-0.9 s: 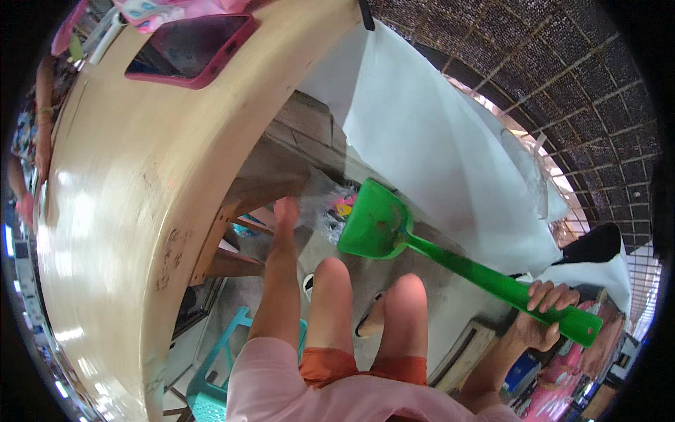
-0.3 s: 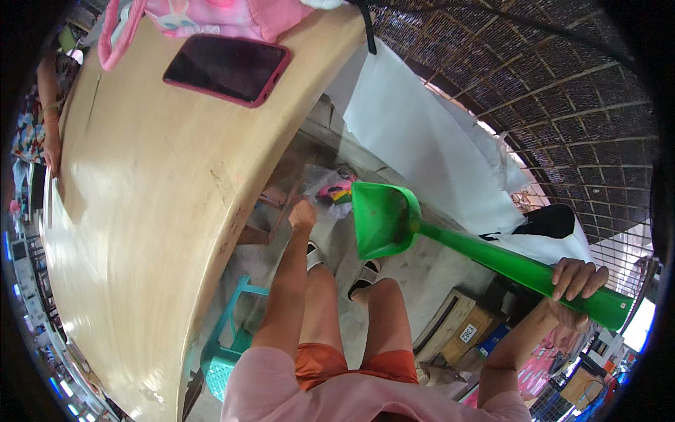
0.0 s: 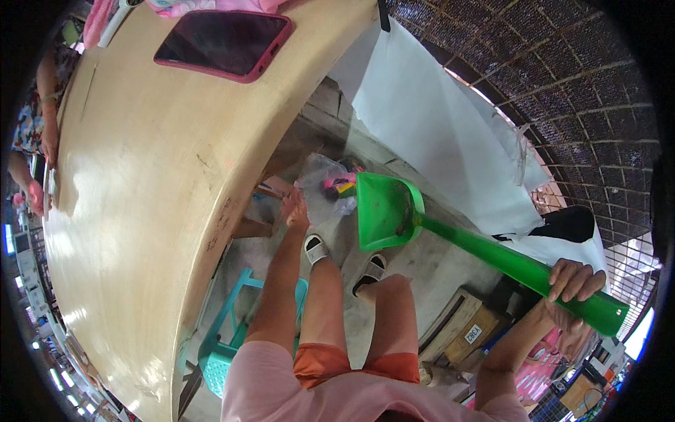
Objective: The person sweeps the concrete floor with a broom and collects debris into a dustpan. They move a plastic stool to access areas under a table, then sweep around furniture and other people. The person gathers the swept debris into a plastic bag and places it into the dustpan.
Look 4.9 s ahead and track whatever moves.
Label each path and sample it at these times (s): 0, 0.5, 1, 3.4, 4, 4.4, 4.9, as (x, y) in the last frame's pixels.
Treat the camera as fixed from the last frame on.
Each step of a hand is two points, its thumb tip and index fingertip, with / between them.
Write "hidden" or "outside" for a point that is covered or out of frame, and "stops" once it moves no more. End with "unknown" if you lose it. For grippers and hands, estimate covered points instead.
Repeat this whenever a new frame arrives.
green long-handled dustpan: (424, 222) (425, 215) (430, 214) hidden (374, 224) (349, 216) (344, 210)
clear plastic bag of trash: (330, 185) (336, 182) (336, 176) (337, 200) (336, 203) stops
left hand: (307, 216)/(297, 193) (310, 211)/(300, 196) (315, 190)/(310, 185) (314, 205)/(295, 186) (324, 209)/(303, 188) (319, 202)/(299, 185) (319, 205)/(300, 190)

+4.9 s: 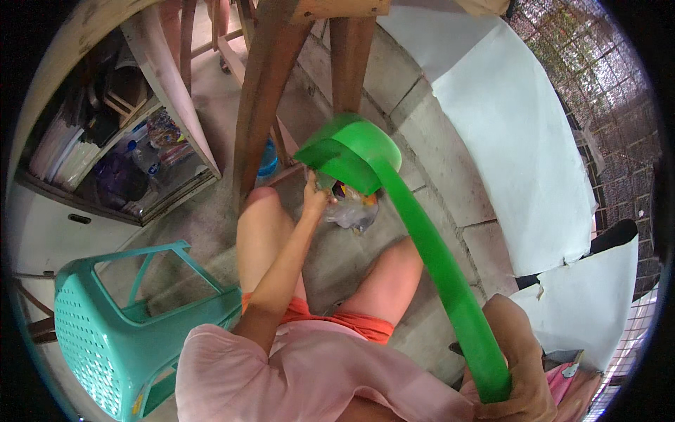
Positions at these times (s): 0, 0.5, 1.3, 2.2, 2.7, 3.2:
green long-handled dustpan: (386, 175) (413, 200) (426, 249) (437, 241) (385, 170) (366, 143)
clear plastic bag of trash: (348, 206) (322, 199) (344, 190) (368, 180) (342, 200) (319, 188)
left hand: (329, 191)/(314, 168) (307, 193)/(296, 171) (331, 203)/(322, 199) (360, 150)/(361, 157) (338, 178)/(341, 179) (339, 180)/(343, 173)
right hand: outside (539, 421)/(549, 414) (530, 270)/(540, 259) (508, 219)/(520, 215) (432, 124)/(435, 111) (448, 112)/(449, 100)

